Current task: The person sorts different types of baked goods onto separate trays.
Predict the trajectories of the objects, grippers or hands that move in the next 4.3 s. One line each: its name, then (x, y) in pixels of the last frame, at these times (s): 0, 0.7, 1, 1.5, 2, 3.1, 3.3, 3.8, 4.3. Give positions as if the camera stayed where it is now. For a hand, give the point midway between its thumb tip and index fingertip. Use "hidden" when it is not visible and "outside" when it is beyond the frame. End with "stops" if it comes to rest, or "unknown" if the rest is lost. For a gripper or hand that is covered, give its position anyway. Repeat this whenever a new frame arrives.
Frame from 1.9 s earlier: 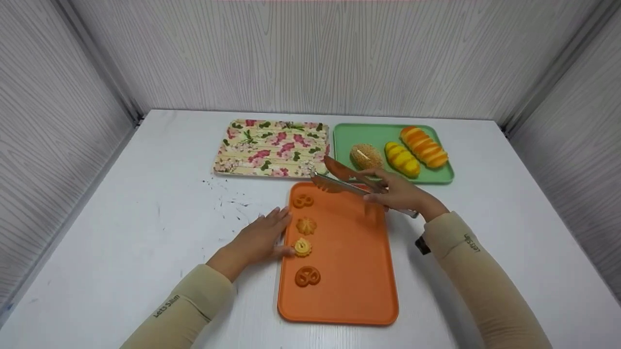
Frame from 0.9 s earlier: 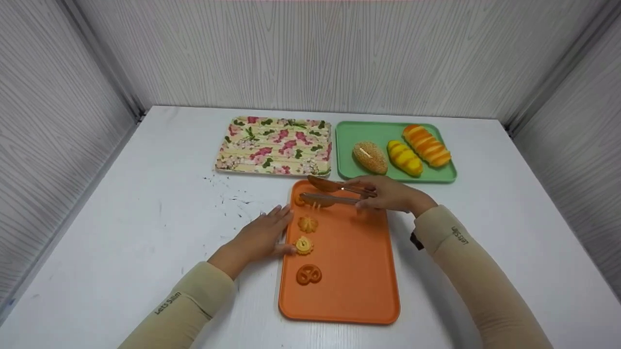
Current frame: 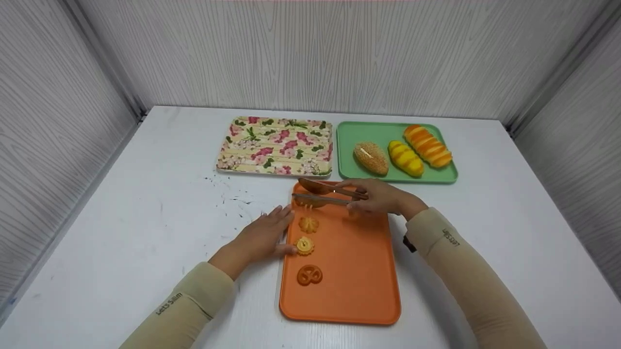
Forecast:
metal tongs: (336, 196) (337, 193) (336, 185) (339, 169) (338, 167) (334, 163) (334, 165) (337, 183) (341, 201)
pretzel-shaped cookie: (306, 200) (308, 197) (309, 189) (316, 167) stops
right hand: (335, 193) (338, 189) (339, 182) (340, 167) (338, 165) (336, 163) (336, 166) (341, 182) (344, 198)

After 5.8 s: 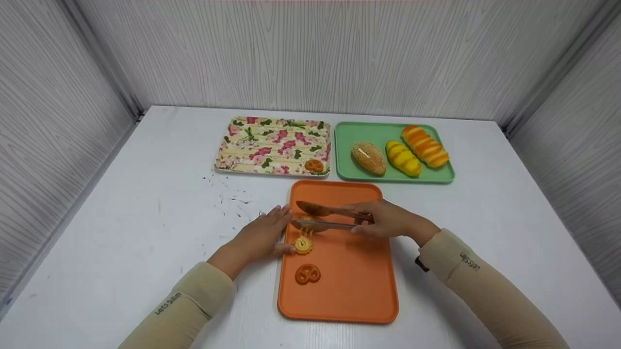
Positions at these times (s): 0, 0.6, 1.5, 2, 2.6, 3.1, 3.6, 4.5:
metal tongs: (339, 219) (337, 219) (335, 185) (327, 168) (318, 165) (313, 165) (312, 164) (320, 167)
golden flower-shaped cookie: (306, 223) (305, 223) (307, 185) (304, 166) (297, 163) stops
right hand: (340, 215) (341, 216) (336, 183) (329, 168) (318, 163) (314, 164) (314, 161) (325, 168)

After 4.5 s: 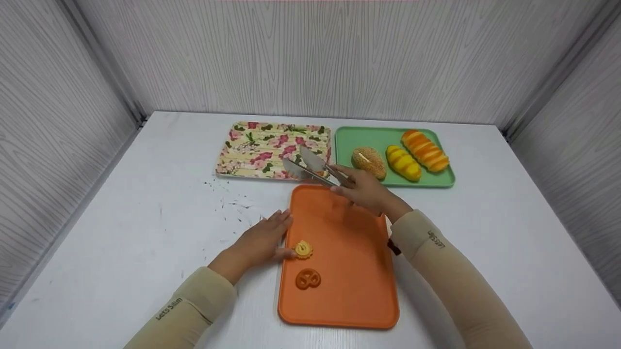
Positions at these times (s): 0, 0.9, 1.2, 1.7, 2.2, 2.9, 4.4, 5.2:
metal tongs: (320, 172) (330, 212) (332, 224) (334, 235) (335, 242) (335, 243) (337, 203) (318, 174)
round yellow swirl cookie: (303, 250) (303, 250) (303, 250) (303, 250) (303, 250) (303, 249) (305, 204) (293, 172)
right hand: (325, 172) (333, 209) (336, 221) (338, 230) (338, 237) (337, 238) (342, 206) (319, 174)

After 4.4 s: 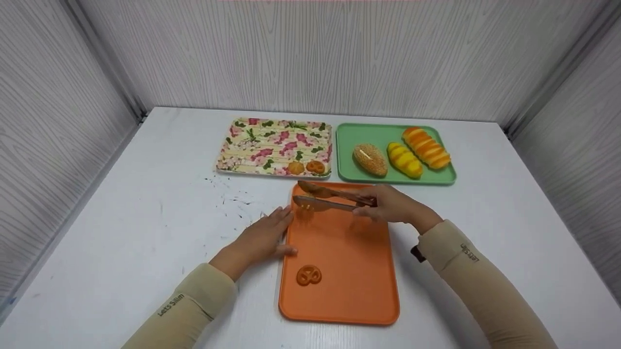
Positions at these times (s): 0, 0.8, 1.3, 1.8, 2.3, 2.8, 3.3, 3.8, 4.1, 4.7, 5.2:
metal tongs: (338, 200) (319, 170) (305, 166) (294, 164) (295, 167) (297, 163) (305, 166) (315, 180) (324, 194) (341, 225) (342, 256)
round yellow swirl cookie: (306, 201) (294, 168) (284, 163) (276, 164) stops
right hand: (343, 203) (320, 170) (307, 164) (296, 164) (296, 166) (300, 163) (311, 166) (321, 179) (327, 194) (346, 223) (350, 251)

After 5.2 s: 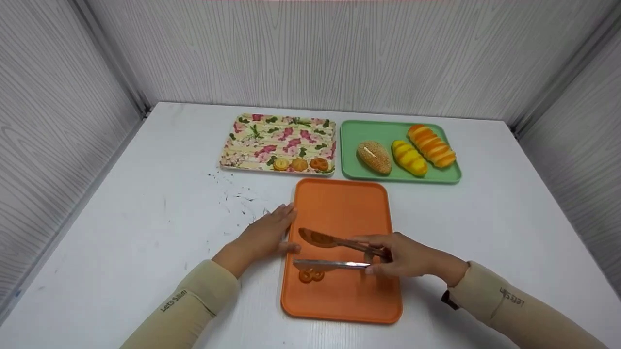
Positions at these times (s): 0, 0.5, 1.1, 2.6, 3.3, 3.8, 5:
metal tongs: (345, 254) (345, 267) (345, 267) (350, 237) (343, 191) (338, 166) (339, 154)
pretzel-shaped cookie: (311, 273) (311, 273) (311, 273) (317, 242) (315, 189) (316, 161) (322, 150)
right hand: (353, 249) (352, 261) (351, 260) (357, 234) (346, 190) (341, 167) (338, 152)

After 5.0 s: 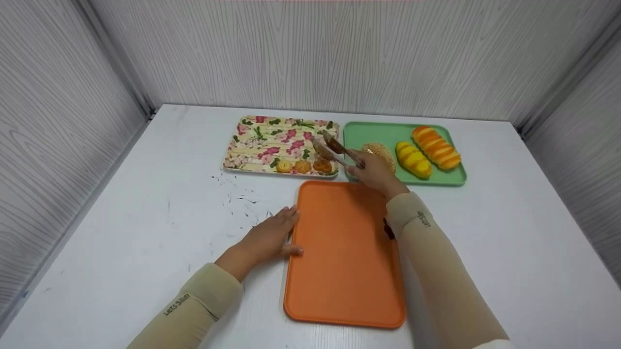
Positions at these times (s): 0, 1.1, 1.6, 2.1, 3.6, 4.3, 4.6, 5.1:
metal tongs: (343, 156) (355, 141) (379, 137) (404, 138) (478, 161) (491, 173) (492, 179) (489, 182)
right hand: (341, 154) (353, 139) (378, 137) (405, 138) (476, 155) (490, 168) (490, 173) (487, 176)

